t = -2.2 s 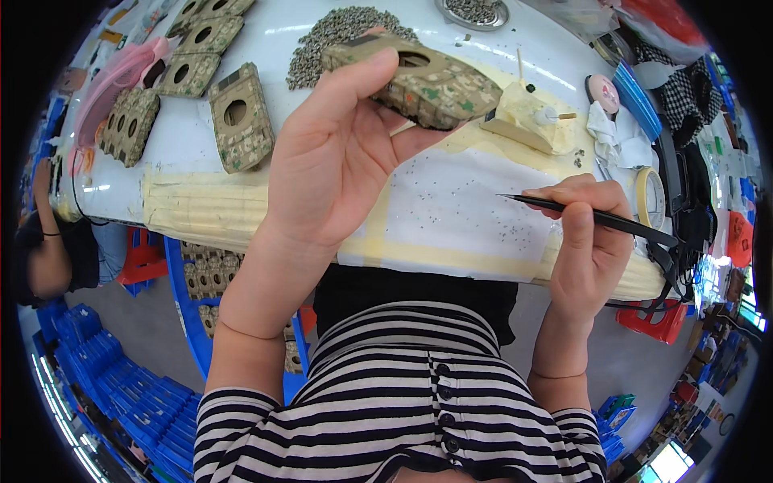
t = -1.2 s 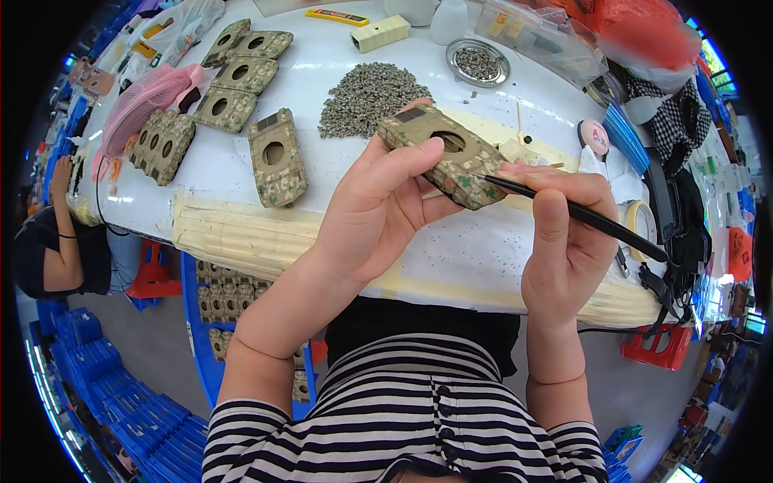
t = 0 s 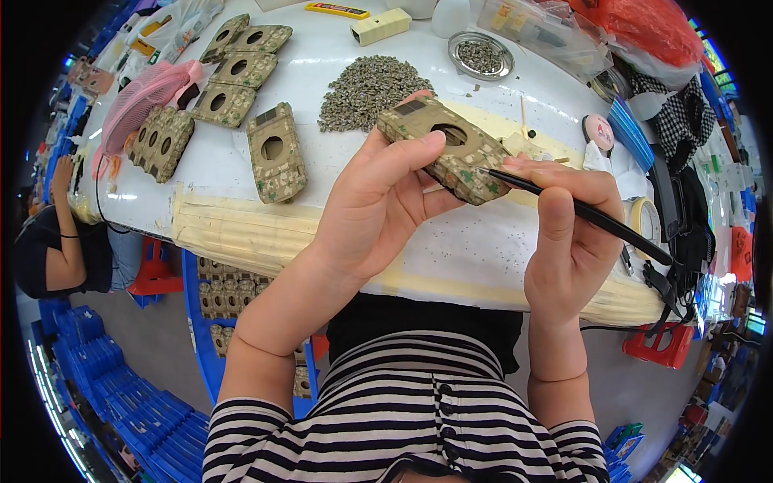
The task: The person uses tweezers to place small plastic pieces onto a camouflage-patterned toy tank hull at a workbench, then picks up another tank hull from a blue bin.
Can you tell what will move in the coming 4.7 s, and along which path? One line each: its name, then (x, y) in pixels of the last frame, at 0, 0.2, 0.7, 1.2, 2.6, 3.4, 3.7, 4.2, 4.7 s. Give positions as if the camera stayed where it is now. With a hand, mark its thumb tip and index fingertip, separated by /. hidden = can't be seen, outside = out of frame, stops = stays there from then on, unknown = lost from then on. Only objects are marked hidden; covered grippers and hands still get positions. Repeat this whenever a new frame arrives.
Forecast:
black tweezers: (580, 208) (578, 208) (577, 209) (578, 209) (572, 241) (576, 238) (575, 238) (574, 239) (598, 236)
right hand: (537, 191)/(536, 177) (533, 190)/(534, 177) (540, 194)/(537, 181) (536, 192)/(535, 178) (501, 219)/(522, 196) (511, 217)/(530, 196) stops

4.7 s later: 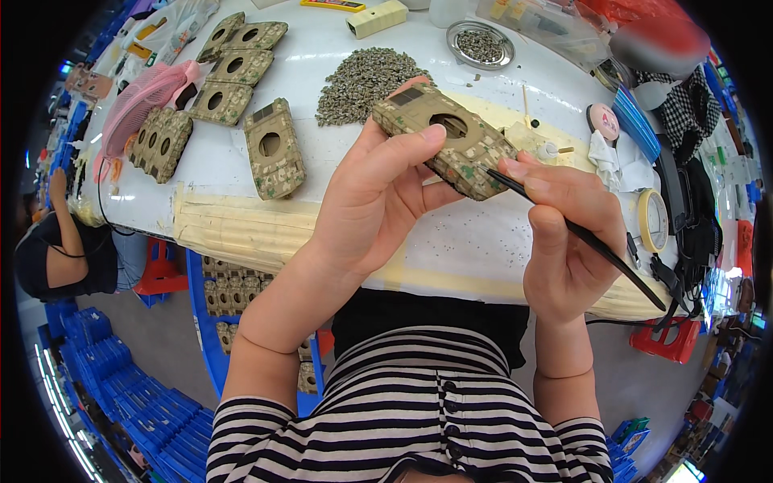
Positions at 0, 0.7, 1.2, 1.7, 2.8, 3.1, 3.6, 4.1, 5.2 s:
camouflage toy tank hull: (451, 142) (455, 144) (462, 148) (475, 163) (474, 164) (473, 164) (468, 163) (451, 150) (449, 155)
black tweezers: (604, 229) (625, 226) (631, 222) (606, 205) (604, 205) (604, 206) (647, 219) (627, 229) (595, 262)
needle glue applicator with wooden handle: (563, 150) (563, 150) (593, 155) (544, 172) (537, 173) (536, 173) (604, 157) (555, 150) (555, 150)

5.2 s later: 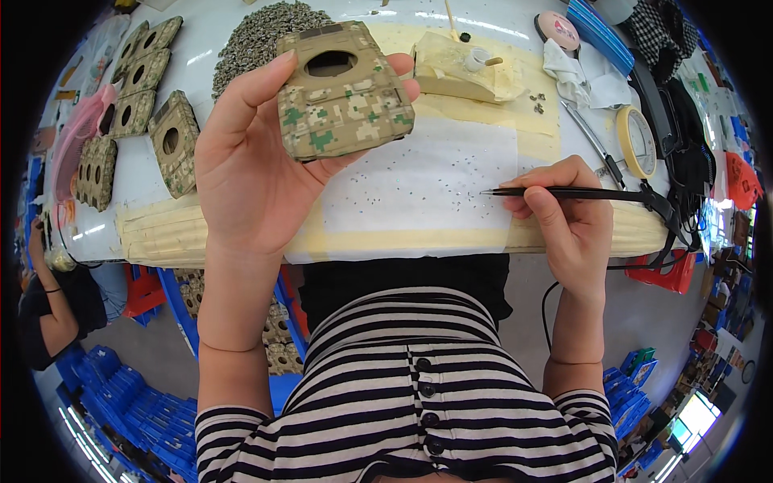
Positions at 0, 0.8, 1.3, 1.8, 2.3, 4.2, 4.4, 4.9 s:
camouflage toy tank hull: (342, 92) (343, 89) hidden hidden hidden (372, 113) (372, 118) (406, 178)
black tweezers: (570, 193) (586, 188) (575, 191) (575, 191) (576, 192) (467, 248) (499, 246) (566, 78)
right hand: (528, 188)/(526, 186) (547, 183)/(545, 182) (535, 185)/(534, 186) (538, 185)/(537, 186) (540, 186)/(539, 187) (404, 167)/(438, 178) (412, 182)/(447, 157) (515, 91)/(501, 91)

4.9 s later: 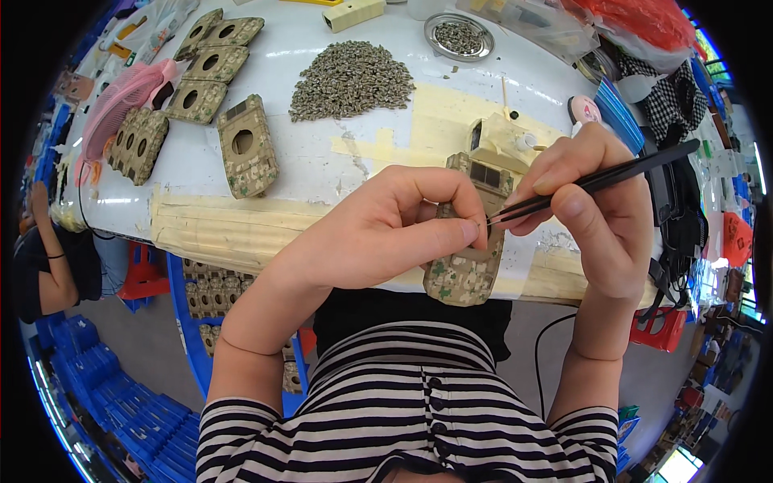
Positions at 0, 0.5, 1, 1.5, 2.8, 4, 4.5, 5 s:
camouflage toy tank hull: (470, 229) (464, 233) (464, 231) (462, 183) (460, 176) stops
black tweezers: (594, 181) (577, 176) (575, 176) (593, 223) hidden (569, 243) stops
left hand: (476, 230)/(476, 240) (474, 239)/(470, 244) (473, 238)/(470, 243) (452, 184)/(479, 156) (439, 182)/(473, 146) stops
right hand: (566, 190)/(550, 180) (541, 188)/(527, 188) (539, 183)/(524, 187) (560, 221)/(554, 199) unknown

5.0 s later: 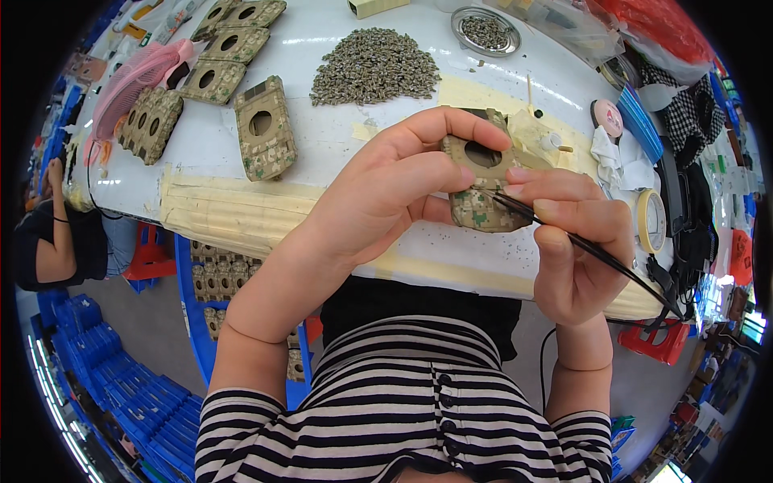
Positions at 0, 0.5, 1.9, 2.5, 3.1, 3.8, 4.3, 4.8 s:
camouflage toy tank hull: (487, 171) (484, 163) (482, 165) (485, 164) (477, 156) (470, 160) stops
black tweezers: (591, 246) (648, 232) (600, 208) (646, 219) (636, 238) (595, 239) stops
needle glue applicator with wooden handle: (564, 149) (564, 149) (544, 174) (611, 163) (568, 148) stops
left hand: (466, 175)/(499, 141) (461, 162)/(494, 131) (461, 157)/(494, 129) (459, 160)/(494, 132) (450, 151)/(484, 120) (441, 145)/(476, 117) stops
right hand: (515, 232)/(542, 210) (630, 213)/(625, 182) (552, 172)/(555, 161) (618, 158)/(609, 152) (607, 204)/(627, 162) (564, 239)/(563, 236) (560, 241)/(559, 243) (566, 238)/(565, 241)

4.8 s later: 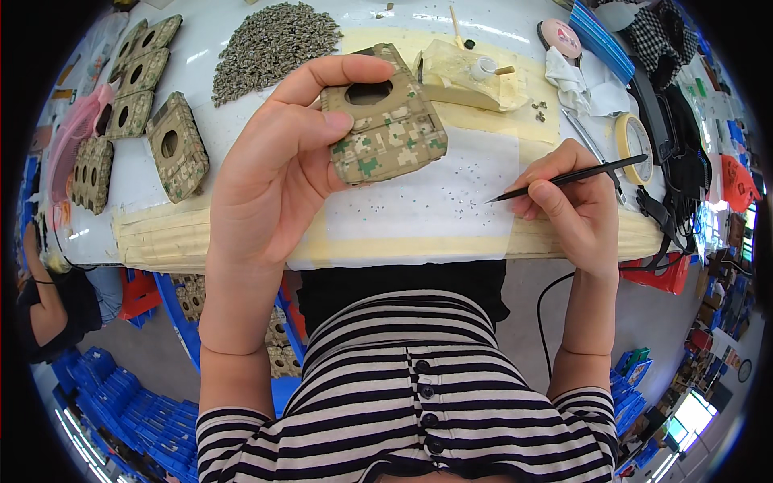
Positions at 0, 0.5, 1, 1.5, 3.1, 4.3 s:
black tweezers: (566, 178) (610, 123) (573, 93) (570, 99) (566, 109) (658, 136)
left hand: (331, 108)/(380, 64) (347, 122)/(391, 75) (360, 126)/(401, 79) (361, 133)/(403, 81) (359, 130)/(399, 81) (351, 123)/(396, 79)
right hand: (531, 181)/(532, 184) (570, 122)/(561, 117) (482, 108)/(488, 98) (473, 115)/(481, 101) (470, 124)/(476, 110) (627, 78)/(602, 55)

